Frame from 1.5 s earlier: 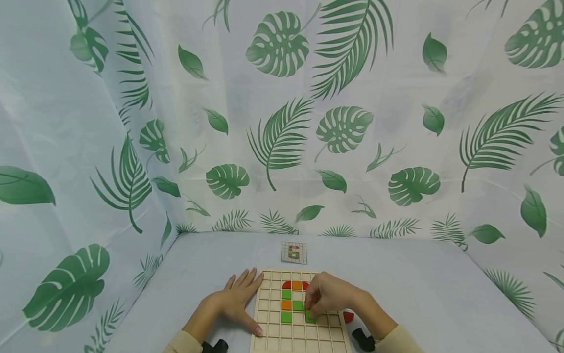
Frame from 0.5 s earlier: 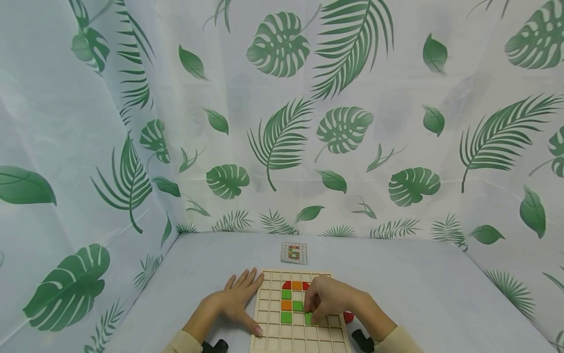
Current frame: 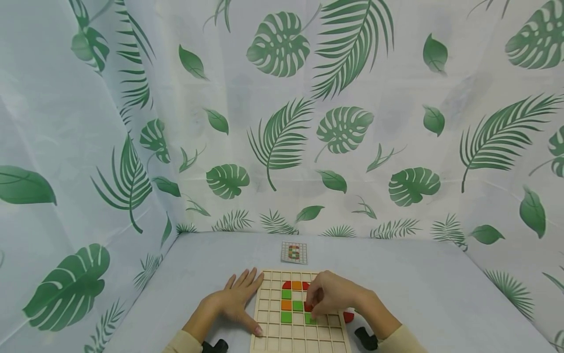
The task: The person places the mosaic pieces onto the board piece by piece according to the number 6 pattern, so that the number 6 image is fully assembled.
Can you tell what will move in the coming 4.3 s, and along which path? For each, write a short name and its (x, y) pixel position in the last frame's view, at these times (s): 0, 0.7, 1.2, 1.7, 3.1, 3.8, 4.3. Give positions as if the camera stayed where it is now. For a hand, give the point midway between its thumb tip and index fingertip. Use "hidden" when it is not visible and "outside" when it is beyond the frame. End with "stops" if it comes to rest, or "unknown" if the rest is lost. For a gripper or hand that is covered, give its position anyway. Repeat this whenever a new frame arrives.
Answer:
red quarter-circle tile: (348, 317) (348, 317) (348, 317) (348, 318) (341, 297) (315, 292) (289, 301)
right hand: (319, 311) (337, 293) (354, 310) (356, 315) (345, 295) (320, 291) (294, 301)

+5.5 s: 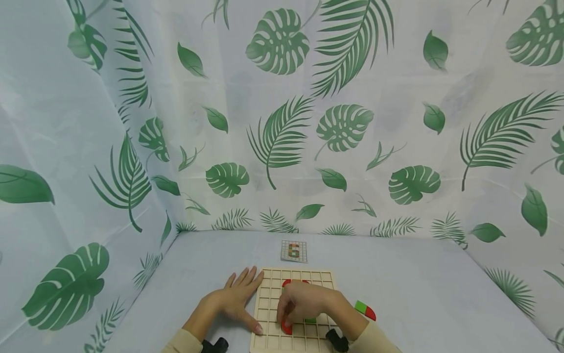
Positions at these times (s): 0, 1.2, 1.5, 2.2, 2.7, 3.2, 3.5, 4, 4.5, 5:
right hand: (292, 323) (294, 326) (293, 314) (330, 284) (347, 283) (353, 285) (355, 287) (357, 290) (367, 306) (363, 304)

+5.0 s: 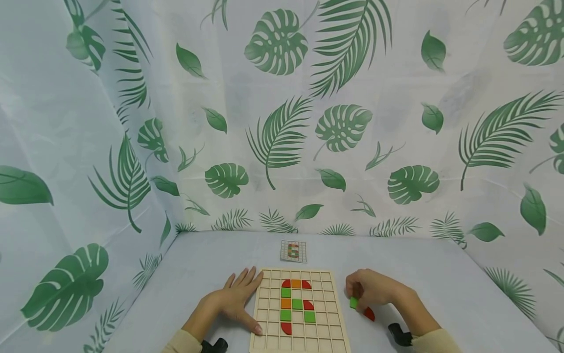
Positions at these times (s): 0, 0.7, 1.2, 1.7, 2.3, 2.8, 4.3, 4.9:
green square tile: (354, 303) (333, 295) (311, 298) (292, 305) (295, 316) (298, 324) (298, 330) (298, 330)
right hand: (363, 303) (342, 295) (318, 297) (300, 303) (303, 314) (305, 321) (303, 311) (340, 289)

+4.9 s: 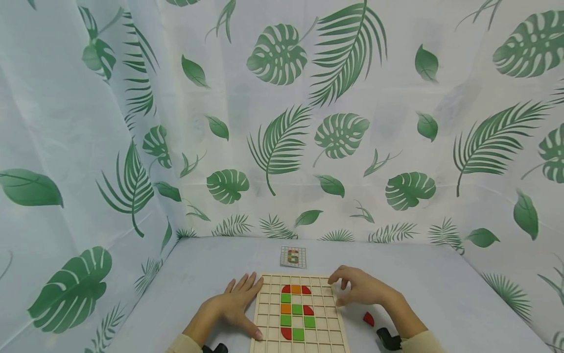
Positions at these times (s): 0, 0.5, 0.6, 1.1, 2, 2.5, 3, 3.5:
red quarter-circle tile: (368, 319) (368, 319) (368, 319) (367, 316) (347, 302) (324, 306) (310, 330) hidden
right hand: (340, 293) (367, 308) (371, 311) (375, 311) (355, 305) (332, 309) (318, 330) unknown

